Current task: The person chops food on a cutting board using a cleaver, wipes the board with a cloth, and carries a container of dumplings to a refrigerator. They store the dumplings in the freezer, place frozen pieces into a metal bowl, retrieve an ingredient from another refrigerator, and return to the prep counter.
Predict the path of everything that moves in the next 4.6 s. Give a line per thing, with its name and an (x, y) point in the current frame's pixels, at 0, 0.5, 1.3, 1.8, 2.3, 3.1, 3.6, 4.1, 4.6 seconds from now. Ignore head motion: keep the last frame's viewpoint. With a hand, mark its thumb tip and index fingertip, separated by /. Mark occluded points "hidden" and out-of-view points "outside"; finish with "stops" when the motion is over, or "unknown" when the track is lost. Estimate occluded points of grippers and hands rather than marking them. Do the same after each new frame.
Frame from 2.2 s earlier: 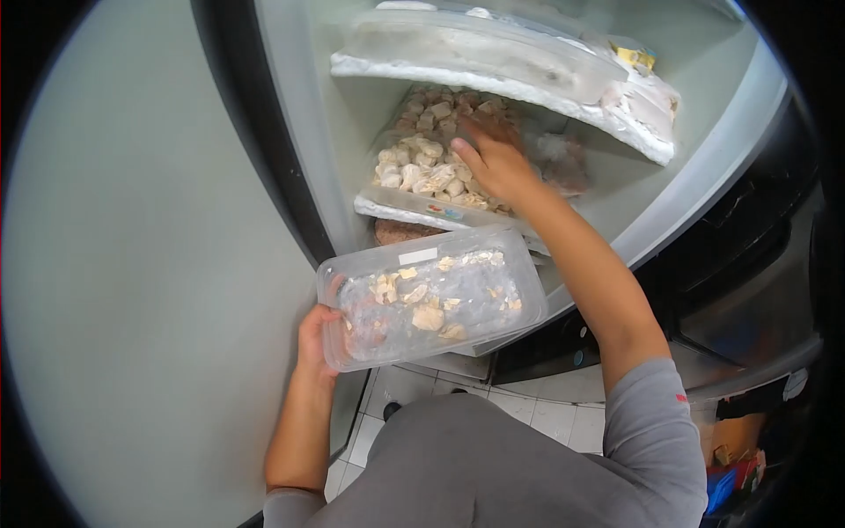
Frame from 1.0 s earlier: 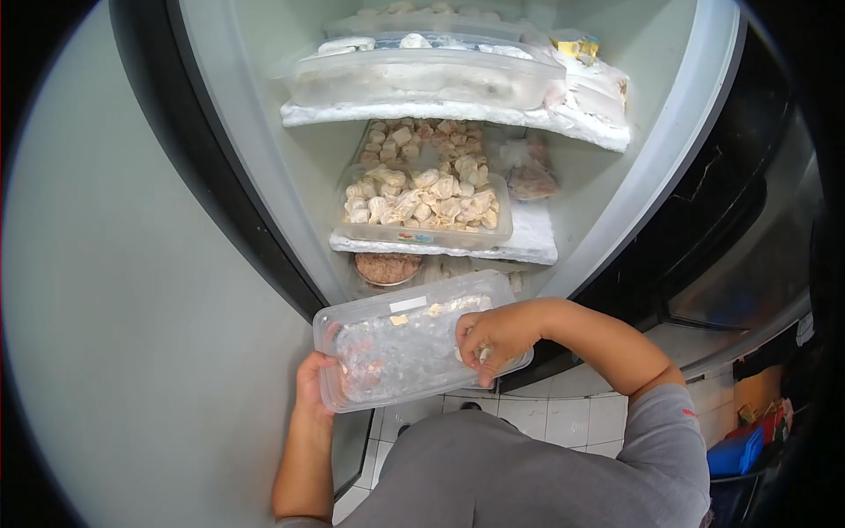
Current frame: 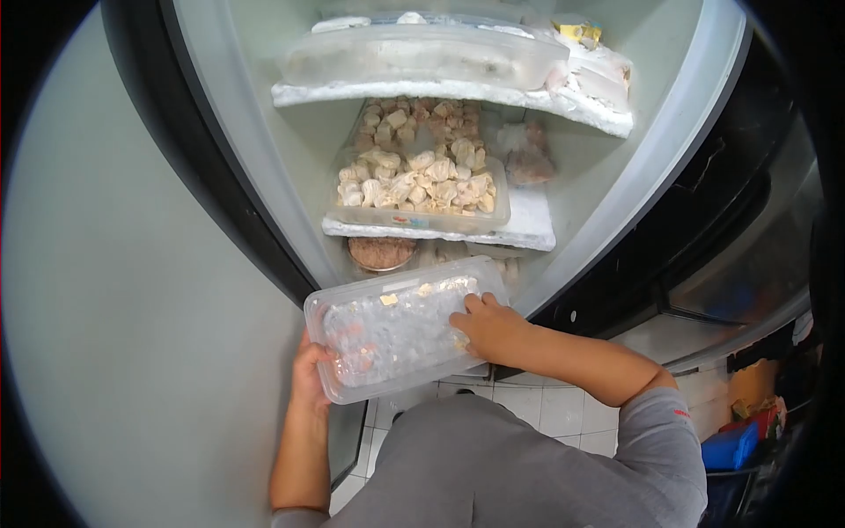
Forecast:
clear plastic container with crumbs: (407, 329) (407, 327) (412, 323) (412, 332) (448, 382) (670, 430) (694, 418) (725, 430) (757, 403)
left hand: (328, 352)/(330, 301) (324, 351)/(329, 305) (319, 348)/(327, 306) (324, 352)/(331, 309) (359, 368)/(369, 351) (542, 437)/(535, 437) (588, 423)/(581, 424) (717, 376)/(713, 377) (754, 378)/(751, 378)
right hand: (474, 341)/(450, 319) (476, 333)/(454, 315) (487, 239)/(480, 201) (450, 196)/(468, 150) (517, 348)/(518, 350) (691, 454)/(687, 453) (708, 443)/(702, 446) (727, 459)/(723, 462) (764, 423)/(760, 426)

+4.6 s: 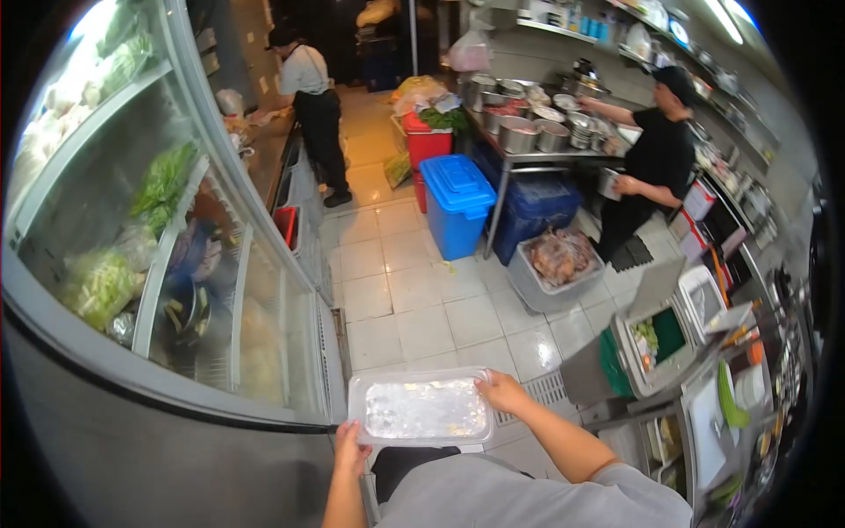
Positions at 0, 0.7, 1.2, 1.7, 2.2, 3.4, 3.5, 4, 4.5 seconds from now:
clear plastic container with crumbs: (420, 407) (338, 211) (354, 160) (349, 127) (385, 77) hidden hidden hidden hidden
left hand: (358, 419)/(357, 417) (320, 231)/(321, 231) (340, 168)/(345, 173) (337, 133)/(342, 137) (369, 84)/(374, 88) (443, 66)/(444, 65) (439, 66)/(440, 66) (434, 119)/(448, 117) (505, 166)/(516, 170)
right hand: (476, 379)/(476, 376) (505, 342)/(513, 344) (453, 195)/(462, 198) (436, 198)/(448, 204) (428, 194)/(435, 202) (357, 172)/(350, 182) (349, 183)/(343, 191) (347, 216)/(336, 223) (356, 253)/(350, 259)

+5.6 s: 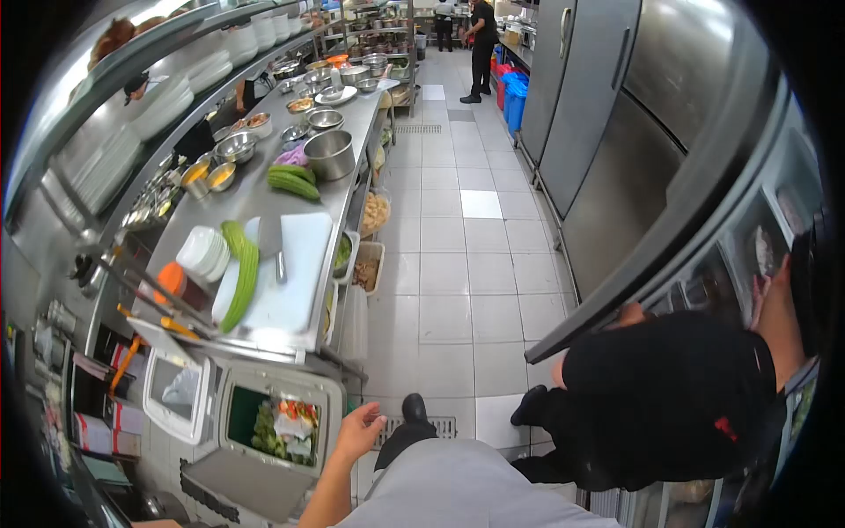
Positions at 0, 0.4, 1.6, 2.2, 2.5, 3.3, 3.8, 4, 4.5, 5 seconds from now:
shallow clear plastic tray: hidden hidden (377, 54) (378, 59) (380, 54) (406, 82) (413, 146) (401, 189) (496, 463) outside
small metal bowl: hidden (367, 83) (367, 83) (367, 82) (383, 82) (411, 113) (406, 192) (396, 246) (466, 457) outside
left hand: (385, 416)/(378, 402) (398, 217)/(397, 218) (379, 85)/(380, 89) (375, 83)/(369, 82) (386, 84)/(382, 82) (431, 105)/(433, 106) (430, 178)/(431, 180) (425, 222)/(425, 227) (486, 412)/(496, 438) outside
right hand: (551, 482)/(553, 483) (528, 405)/(529, 410) (414, 117)/(416, 122) (384, 84)/(385, 92) (394, 84)/(391, 87) (391, 119)/(391, 122) (382, 194)/(380, 204) (366, 245)/(366, 259) (415, 457)/(423, 464) outside

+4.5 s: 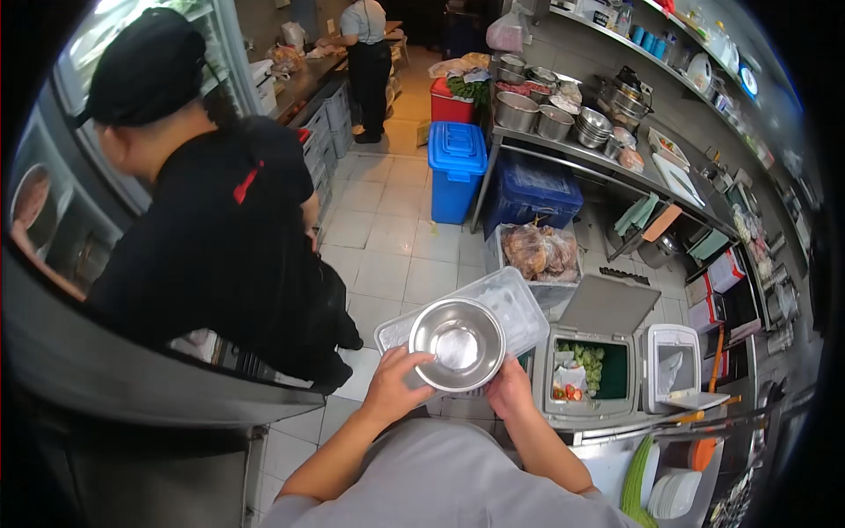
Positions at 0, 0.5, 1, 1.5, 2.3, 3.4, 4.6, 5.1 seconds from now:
shallow clear plastic tray: (465, 327) (441, 142) (395, 45) (361, 29) (409, 22) (503, 19) hidden hidden
small metal bowl: (457, 345) (442, 169) (398, 70) (367, 47) (425, 22) (452, 34) (437, 42) (391, 55)
left hand: (431, 387)/(429, 356) (399, 203)/(373, 178) (371, 121)/(363, 122) (346, 92)/(343, 93) (389, 60)/(389, 62) (495, 21)/(496, 22) (491, 42)/(495, 43) (447, 79)/(453, 76)
right hand: (499, 352)/(490, 345) (476, 200)/(465, 200) (429, 103)/(437, 100) (380, 87)/(376, 84) (429, 51)/(426, 46) (442, 54)/(443, 53) (420, 69)/(423, 67) (378, 95)/(382, 93)

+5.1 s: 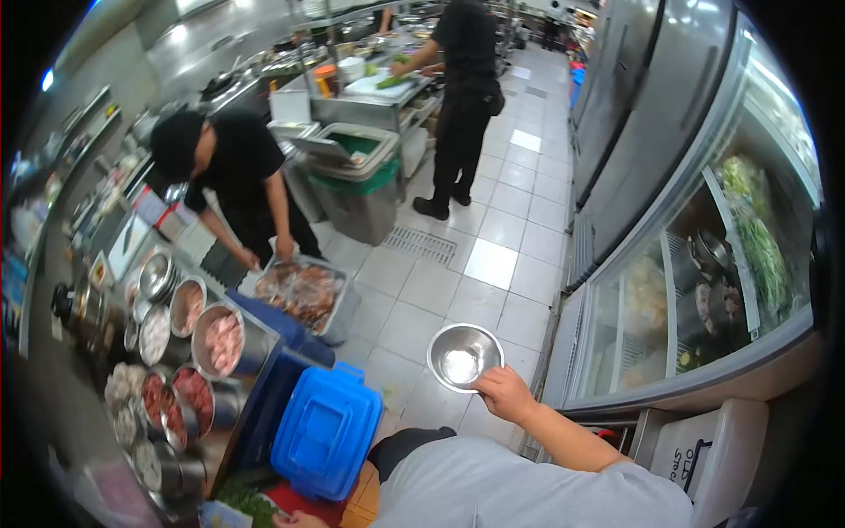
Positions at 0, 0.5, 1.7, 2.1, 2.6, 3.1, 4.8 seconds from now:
small metal bowl: (465, 358) (520, 228) (539, 101) (547, 79) (534, 63) (523, 56) (531, 63)
gray freezer door: hidden (608, 90) (608, 90) (608, 90) (603, 40) (610, 50) (579, 25)
left hand: (287, 517)/(271, 514) (372, 367)/(361, 366) (536, 101)/(537, 105) (542, 77)/(541, 80) (532, 63)/(533, 65) (521, 56)/(521, 58) (532, 66)/(534, 66)
right hand: (480, 390)/(473, 387) (530, 251)/(526, 244) (562, 91)/(562, 84) (582, 86)/(587, 86) (606, 45)/(617, 47) (614, 53)/(622, 53) (649, 65)/(653, 67)

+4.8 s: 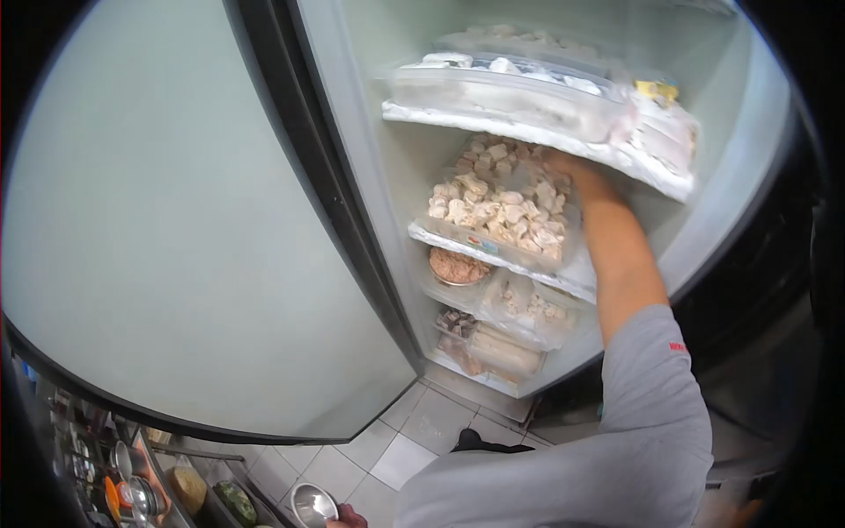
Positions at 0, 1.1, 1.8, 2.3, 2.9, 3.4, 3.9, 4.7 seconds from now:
small metal bowl: (314, 506) (357, 377) (397, 334) (384, 353) (396, 362) (400, 370) (392, 377) (402, 389)
handful of frozen pink chunks: hidden hidden (396, 323) (382, 354) (399, 366) (408, 371) (400, 378) (410, 404)
few frozen pale chunks: hidden hidden (417, 307) (439, 297) (413, 312) hidden hidden hidden
left hand: (327, 509)/(328, 503) (356, 399)/(356, 392) (378, 354)/(393, 352) (369, 376)/(373, 364) (382, 384)/(386, 373) (383, 391)/(391, 382) (378, 400)/(382, 387) (394, 412)/(397, 400)
right hand: (547, 136)/(553, 127) (573, 124)/(568, 124) (401, 303)/(408, 295) (455, 259)/(441, 266) (411, 327)/(403, 287) (505, 151)/(506, 135) (527, 172)/(514, 148) (403, 401)/(377, 365)

